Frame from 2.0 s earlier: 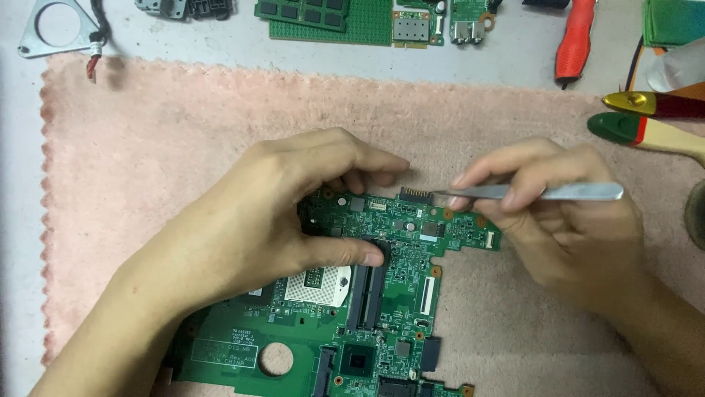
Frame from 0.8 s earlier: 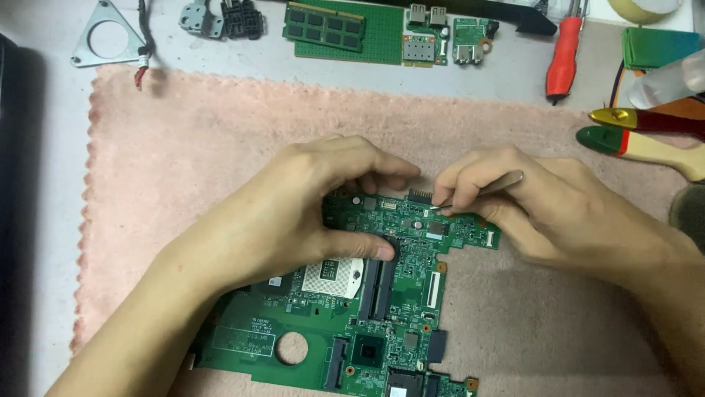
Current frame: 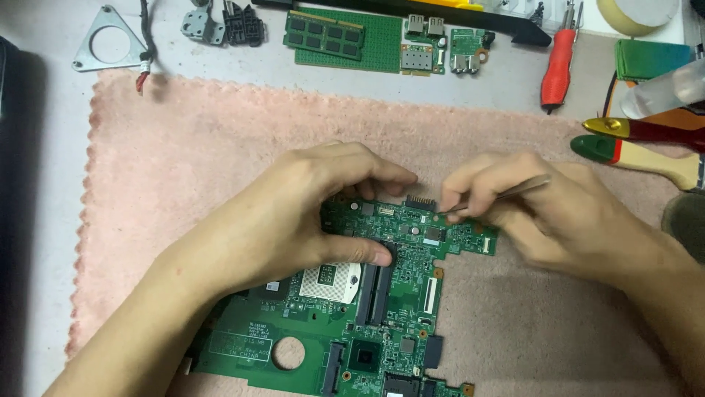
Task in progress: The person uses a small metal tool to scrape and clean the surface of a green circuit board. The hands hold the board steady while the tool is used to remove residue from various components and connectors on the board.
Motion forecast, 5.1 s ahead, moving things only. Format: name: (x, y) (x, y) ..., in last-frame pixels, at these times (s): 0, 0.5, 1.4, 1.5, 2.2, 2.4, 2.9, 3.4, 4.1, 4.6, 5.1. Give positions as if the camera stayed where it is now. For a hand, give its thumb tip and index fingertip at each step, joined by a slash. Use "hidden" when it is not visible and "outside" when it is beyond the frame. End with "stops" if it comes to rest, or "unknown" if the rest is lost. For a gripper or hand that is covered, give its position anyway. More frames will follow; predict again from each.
metal tweezers: (499, 194) (502, 229) (499, 238) (498, 239) (498, 240) (499, 239) (497, 237) (504, 235) (500, 232) (502, 236) (505, 237)
right hand: (476, 209)/(477, 203) (453, 245)/(477, 225) (451, 247)/(472, 226) (448, 246)/(465, 227) (447, 245)/(461, 228) (451, 246)/(465, 227) (446, 243)/(463, 226) (451, 236)/(470, 223) stops

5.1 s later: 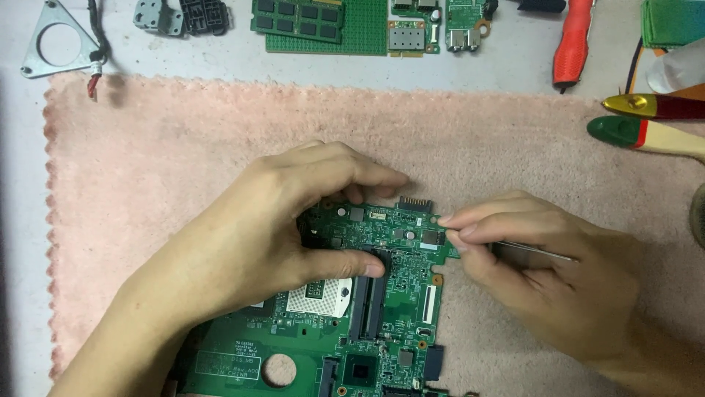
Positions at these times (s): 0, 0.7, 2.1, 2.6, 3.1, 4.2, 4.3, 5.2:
metal tweezers: (510, 245) (500, 243) (496, 239) (496, 237) (495, 237) (501, 238) stops
right hand: (449, 244)/(464, 231) (441, 246)/(459, 231) (435, 241)/(451, 227) (439, 235)/(451, 229) (432, 241)/(449, 228) (439, 233)/(445, 222) (442, 234)/(443, 226) (442, 238)/(452, 226)

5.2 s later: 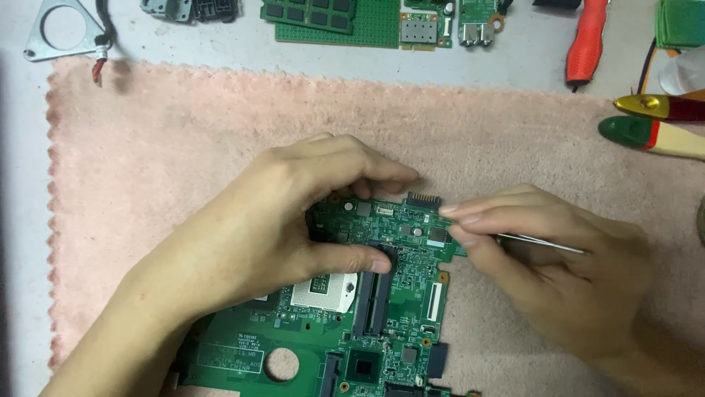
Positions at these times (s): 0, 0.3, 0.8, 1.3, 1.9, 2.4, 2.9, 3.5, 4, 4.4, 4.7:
metal tweezers: (517, 237) (503, 241) (500, 242) (498, 244) (502, 244) (499, 241) (502, 249) (499, 237) (507, 253) (497, 243) (495, 241)
right hand: (451, 235)/(462, 223) (442, 233)/(444, 225) (439, 234)/(440, 226) (440, 235)/(434, 227) (439, 234)/(441, 226) (439, 232)/(438, 223) (441, 239)/(436, 232) (440, 228)/(438, 222) (445, 236)/(440, 234) (436, 233)/(435, 223) (438, 231)/(431, 223)

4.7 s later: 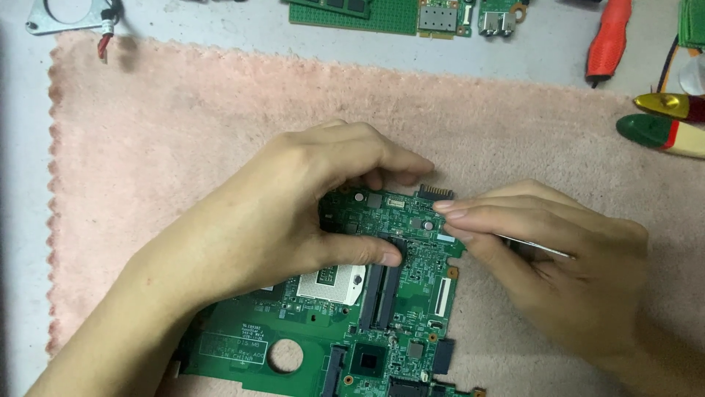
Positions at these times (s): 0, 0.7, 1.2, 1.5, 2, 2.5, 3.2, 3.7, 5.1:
metal tweezers: (510, 237) (505, 239) (507, 240) (518, 241) (503, 246) (494, 258) (493, 263) (496, 261) (494, 234)
left hand: (403, 270)/(434, 177) (405, 272)/(436, 178) (404, 269)/(434, 178) (404, 271)/(431, 178) (391, 291)/(428, 177) (365, 232)/(363, 206) (363, 216)/(367, 198) (363, 217)/(363, 200) (365, 211)/(351, 204)
right hand: (450, 226)/(444, 217) (449, 224)/(440, 213) (452, 223)/(440, 217) (448, 232)/(451, 215) (441, 244)/(448, 235) (434, 256)/(440, 240) (436, 250)/(435, 247) (436, 244)/(436, 246) (432, 221)/(439, 220)

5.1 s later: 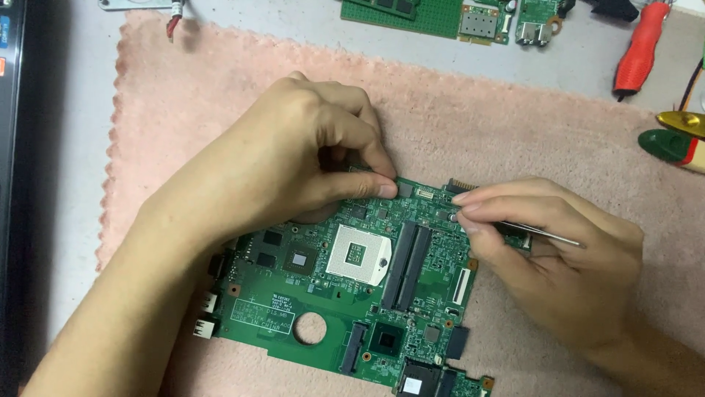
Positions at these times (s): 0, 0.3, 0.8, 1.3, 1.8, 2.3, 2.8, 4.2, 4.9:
metal tweezers: (520, 227) (525, 230) (518, 240) (515, 243) (515, 242) (515, 244) (518, 241) (511, 249) (517, 245)
right hand: (460, 213)/(468, 211) (466, 212)/(467, 215) (459, 221)/(460, 220) (462, 225)/(456, 226) (461, 222)/(457, 222) (460, 222)/(453, 225) (459, 221)/(456, 224) (449, 233)/(453, 230) (458, 226)/(458, 231)

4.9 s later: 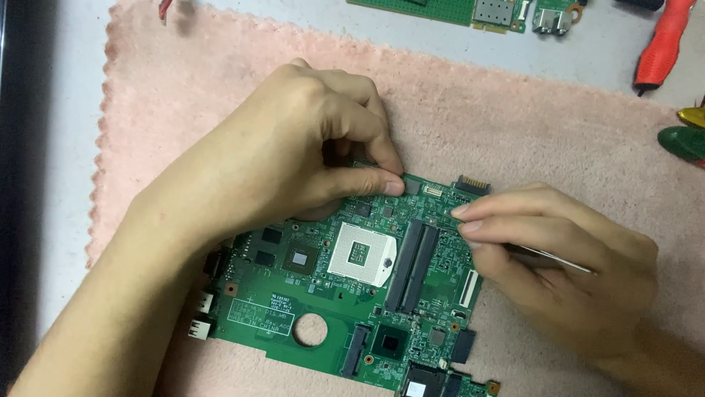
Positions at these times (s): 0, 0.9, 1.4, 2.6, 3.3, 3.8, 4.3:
metal tweezers: (531, 248) (530, 246) (524, 241) (536, 222) (535, 221) (535, 223) (531, 218)
left hand: (405, 197)/(393, 185) (406, 196)/(394, 187) (406, 197)/(392, 185) (405, 197)/(395, 180) (371, 223)/(384, 161) (378, 227)/(384, 164) (366, 228)/(380, 167)
right hand: (468, 226)/(468, 231) (469, 221)/(466, 228) (463, 220)/(459, 224) (470, 210)/(470, 206) (464, 206)/(468, 204) (470, 204)/(467, 202) (455, 215)/(473, 203)

